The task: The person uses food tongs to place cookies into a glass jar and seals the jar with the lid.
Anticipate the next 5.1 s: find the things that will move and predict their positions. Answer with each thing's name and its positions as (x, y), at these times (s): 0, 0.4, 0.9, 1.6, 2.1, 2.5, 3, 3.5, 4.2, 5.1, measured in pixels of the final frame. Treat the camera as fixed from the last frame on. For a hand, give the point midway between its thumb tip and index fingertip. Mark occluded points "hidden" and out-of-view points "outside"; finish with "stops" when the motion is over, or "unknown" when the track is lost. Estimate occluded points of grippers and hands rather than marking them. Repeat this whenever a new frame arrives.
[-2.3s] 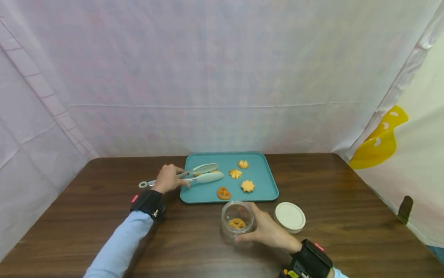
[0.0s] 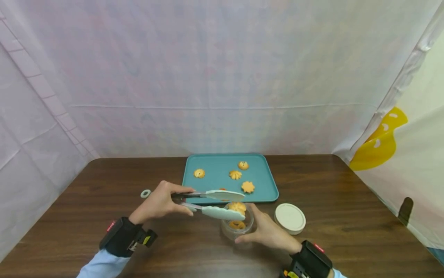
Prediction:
metal tongs with pale green tips: (198, 201) (200, 205) (200, 206) (192, 197) (176, 183) (171, 181) (172, 181) (173, 182) (173, 182) (184, 186)
pale flower-shaped cookie: (237, 208) (238, 212) (235, 223) stops
round cookie with a dark dot: (199, 174) (199, 174) (199, 174) (199, 174) (199, 174) (199, 174) (199, 174) (200, 174) (199, 174) (219, 184)
left hand: (194, 202) (197, 205) (196, 207) (189, 198) (174, 184) (171, 182) (172, 182) (174, 183) (173, 184) (183, 188)

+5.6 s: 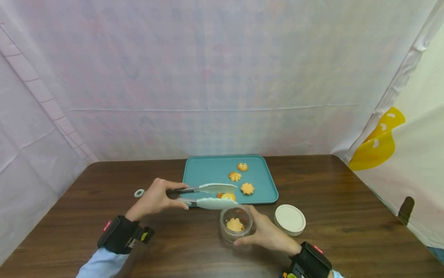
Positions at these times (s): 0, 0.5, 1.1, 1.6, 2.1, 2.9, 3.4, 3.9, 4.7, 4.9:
metal tongs with pale green tips: (192, 196) (199, 206) (199, 209) (200, 209) (199, 209) (189, 193) (190, 194) (187, 191) (189, 195) (188, 195)
round cookie with a dark dot: (228, 198) (235, 213) (236, 217) (232, 229) hidden hidden hidden hidden hidden hidden
left hand: (188, 197) (194, 206) (196, 209) (195, 210) (194, 208) (188, 193) (189, 194) (186, 192) (188, 197) (188, 197)

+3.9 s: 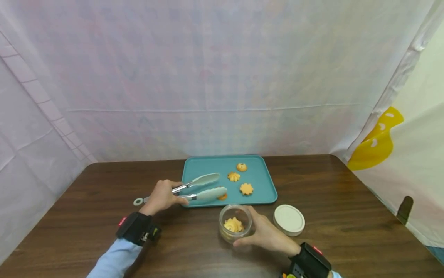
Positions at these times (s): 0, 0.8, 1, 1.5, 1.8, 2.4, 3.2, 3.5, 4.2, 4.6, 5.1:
metal tongs with pale green tips: (186, 192) (188, 196) (187, 196) (187, 196) (186, 196) (185, 192) (189, 194) (192, 198) (198, 207) stops
brown pretzel-shaped cookie: (223, 196) (220, 190) (219, 190) (220, 190) (219, 189) (221, 186) (229, 192) (233, 199) (238, 215) stops
left hand: (185, 193) (188, 197) (188, 198) (187, 197) (187, 196) (185, 193) (186, 195) (188, 199) (194, 207) stops

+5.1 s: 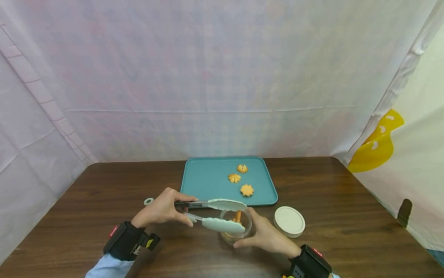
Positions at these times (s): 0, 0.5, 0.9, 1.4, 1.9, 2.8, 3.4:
metal tongs with pale green tips: (198, 211) (198, 210) (197, 202) (201, 191) (213, 189) (221, 192) (220, 193)
brown pretzel-shaped cookie: (239, 219) (241, 224) (244, 229) stops
left hand: (195, 211) (194, 211) (195, 203) (201, 192) (213, 190) (220, 193) (220, 195)

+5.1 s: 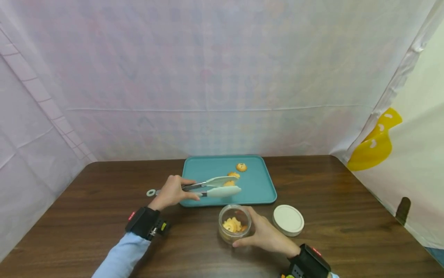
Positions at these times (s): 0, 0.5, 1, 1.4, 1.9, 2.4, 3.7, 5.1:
metal tongs with pale green tips: (198, 190) (195, 191) (192, 195) (195, 201) (200, 206) (200, 206) (202, 201) (205, 182)
pale flower-shaped cookie: (230, 184) (228, 186) (225, 192) (229, 203) (233, 210) (233, 211) (236, 219) (236, 219)
left hand: (198, 190) (194, 191) (189, 196) (192, 201) (196, 206) (196, 206) (199, 201) (205, 182)

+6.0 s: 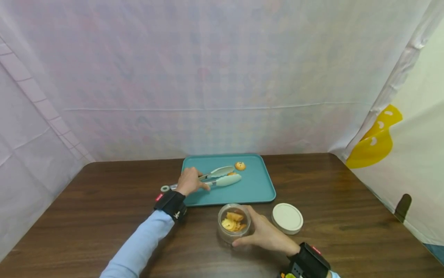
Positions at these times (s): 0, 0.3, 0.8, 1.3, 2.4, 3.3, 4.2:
metal tongs with pale green tips: (205, 181) (205, 181) (200, 182) (196, 186) (197, 198) (200, 206) (200, 208)
ridged swirl cookie: (231, 174) (232, 174) (230, 175) (232, 181) (238, 205) (238, 216) (235, 219)
left hand: (206, 183) (205, 183) (200, 182) (194, 186) (192, 198) (195, 206) (195, 207)

